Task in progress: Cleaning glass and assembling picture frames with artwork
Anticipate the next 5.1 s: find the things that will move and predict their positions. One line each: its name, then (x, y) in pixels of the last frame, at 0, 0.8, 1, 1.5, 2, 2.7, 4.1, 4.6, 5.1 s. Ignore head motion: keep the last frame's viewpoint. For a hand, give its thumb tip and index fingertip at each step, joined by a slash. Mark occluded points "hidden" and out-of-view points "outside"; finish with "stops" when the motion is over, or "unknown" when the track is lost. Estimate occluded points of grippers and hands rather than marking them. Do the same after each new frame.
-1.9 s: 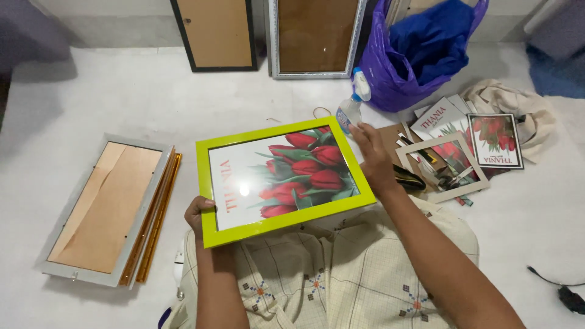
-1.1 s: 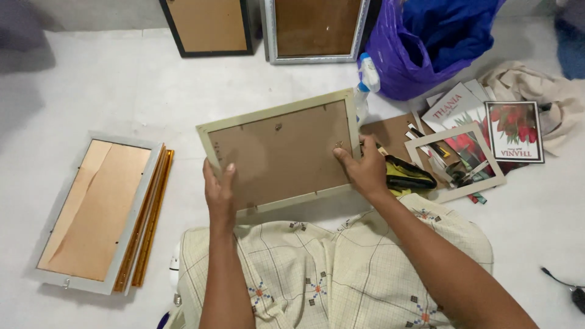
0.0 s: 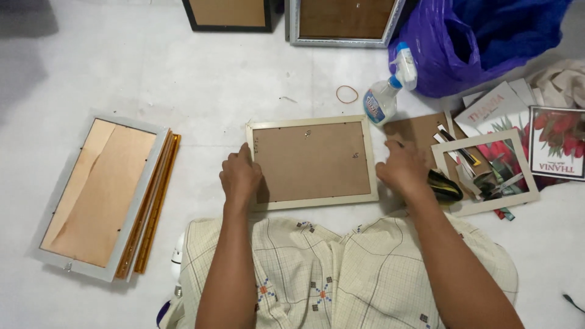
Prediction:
yellow and black cleaning cloth: (441, 187) (394, 166) (367, 166) (324, 181) (310, 151) (307, 147) (321, 163) (321, 133) (312, 156)
left hand: (253, 166)/(246, 148) (305, 191)/(307, 171) (357, 217)/(334, 172) (315, 189)/(312, 181) (286, 160)/(283, 133) (293, 137)/(291, 135) (294, 166)/(298, 156) (306, 169)/(324, 154) (308, 139)/(303, 142)
right hand: (380, 164)/(390, 143) (403, 167)/(393, 149) (379, 167)/(372, 148) (331, 165)/(343, 145) (359, 141)/(348, 150) (321, 101)/(327, 124) (334, 145)/(340, 151) (324, 133)/(317, 139) (318, 169)/(317, 163)

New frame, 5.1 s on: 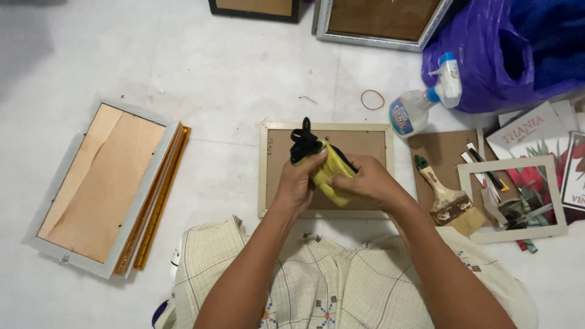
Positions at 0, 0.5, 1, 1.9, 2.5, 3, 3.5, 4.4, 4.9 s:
yellow and black cleaning cloth: (327, 166) (307, 168) (329, 161) (346, 156) (304, 174) (258, 175) (247, 140) (333, 121) (357, 111)
left hand: (326, 151)/(320, 152) (287, 135)/(306, 154) (292, 142)/(312, 146) (268, 163)/(247, 142) (250, 173)/(219, 150) (243, 169)/(228, 151) (244, 171)/(228, 154) (250, 179)/(228, 154) (254, 178)/(229, 153)
right hand: (333, 182)/(332, 175) (317, 187)/(308, 180) (323, 170)/(329, 161) (343, 169)/(356, 150) (313, 185)/(316, 163) (268, 185)/(264, 167) (257, 146)/(255, 131) (345, 124)/(341, 113) (366, 119)/(367, 108)

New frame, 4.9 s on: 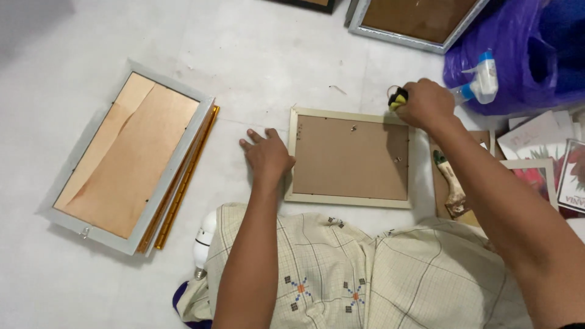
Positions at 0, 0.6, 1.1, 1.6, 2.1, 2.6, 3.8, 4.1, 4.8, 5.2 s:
lime green picture frame with cream back: (350, 158) (350, 158) (350, 158) (350, 158) (350, 158) (350, 158) (350, 153) (348, 154) (357, 135) (373, 135)
yellow and black cleaning cloth: (398, 100) (410, 118) (426, 154) (391, 203) (300, 208) (410, 198) (423, 205) stops
left hand: (291, 158)/(266, 132) (292, 159)/(265, 132) (292, 158)/(265, 132) (290, 156)/(264, 130) (287, 156)/(262, 129) (288, 156)/(262, 128) (313, 166)/(285, 156) (304, 159)/(283, 155) (295, 138)/(279, 141) (303, 137)/(293, 142)
right hand: (407, 108)/(405, 98) (407, 129)/(420, 121) (425, 161)/(422, 144) (384, 211)/(402, 202) (299, 214)/(311, 202) (402, 197)/(411, 185) (381, 171)/(404, 166) (391, 162)/(407, 162) (428, 142)/(432, 130) (489, 156)/(461, 113)

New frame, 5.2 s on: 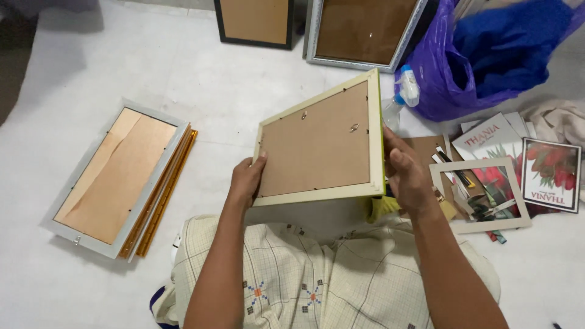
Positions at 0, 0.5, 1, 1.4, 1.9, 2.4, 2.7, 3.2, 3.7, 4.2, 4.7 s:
lime green picture frame with cream back: (318, 146) (332, 147) (321, 152) (302, 134) (305, 141) (293, 146) (292, 146) (299, 165) (296, 155) (302, 169) (300, 193)
left hand: (263, 154)/(260, 161) (296, 184)/(304, 192) (266, 147)/(254, 150) (239, 136)/(234, 138) (232, 132)/(227, 133) (227, 135)/(224, 137) (228, 139)/(224, 135) (227, 143)/(225, 140) (229, 135)/(228, 134) (227, 134)/(228, 135) (244, 140)/(243, 138)
right hand: (393, 150)/(377, 119) (355, 179)/(360, 119) (362, 160)/(372, 156) (366, 145)/(371, 134) (363, 163)/(361, 166) (352, 159)/(358, 158) (338, 160)/(351, 167) (355, 188)/(357, 183) (345, 160)/(349, 175) (358, 183)/(365, 174) (361, 179)/(364, 195)

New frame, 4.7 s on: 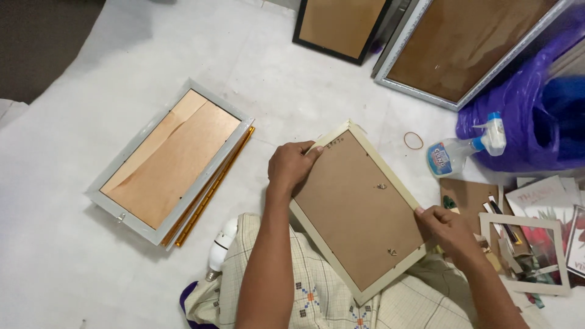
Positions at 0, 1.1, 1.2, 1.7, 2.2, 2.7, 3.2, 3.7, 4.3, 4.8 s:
lime green picture frame with cream back: (358, 212) (364, 201) (364, 198) (340, 133) (323, 118) (318, 112) (306, 99) (287, 62) (237, 46) (228, 62)
left hand: (319, 149)/(313, 146) (320, 150)/(288, 156) (322, 152)/(291, 158) (302, 131)/(298, 152) (286, 128)/(289, 146) (283, 130)/(285, 146) (287, 129)/(283, 144) (290, 125)/(263, 120) (282, 118)/(257, 118) (280, 114)/(259, 114)
right hand: (420, 211)/(419, 227) (380, 190)/(400, 193) (378, 189)/(401, 193) (365, 129)/(386, 143) (378, 144)/(394, 140) (345, 183)/(357, 172) (334, 139)/(330, 149) (313, 97)/(317, 112) (264, 59)/(295, 81) (262, 90)/(273, 90)

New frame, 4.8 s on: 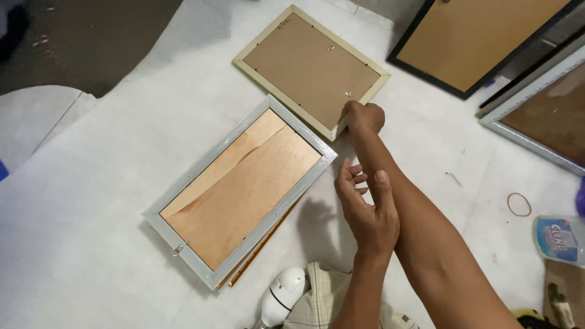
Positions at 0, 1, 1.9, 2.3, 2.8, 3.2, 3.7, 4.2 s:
yellow and black cleaning cloth: (530, 320) (530, 320) (530, 320) (530, 320) (530, 320) (530, 320) (530, 320) outside
black picture frame with pink edge: (475, 38) (513, 6) outside (544, 245) (448, 250) (447, 253) (441, 250) (446, 248)
left hand: (385, 171)/(351, 159) (414, 204)/(392, 186) (426, 196)/(395, 178) (449, 222)/(406, 204) (388, 229)/(364, 216) (383, 228)/(360, 228) (382, 221)/(354, 225) (372, 232)/(364, 227)
right hand: (343, 111)/(354, 111) outside outside outside (498, 289)/(492, 285) (501, 310)/(492, 296) (490, 306)/(491, 284) outside/(515, 316)

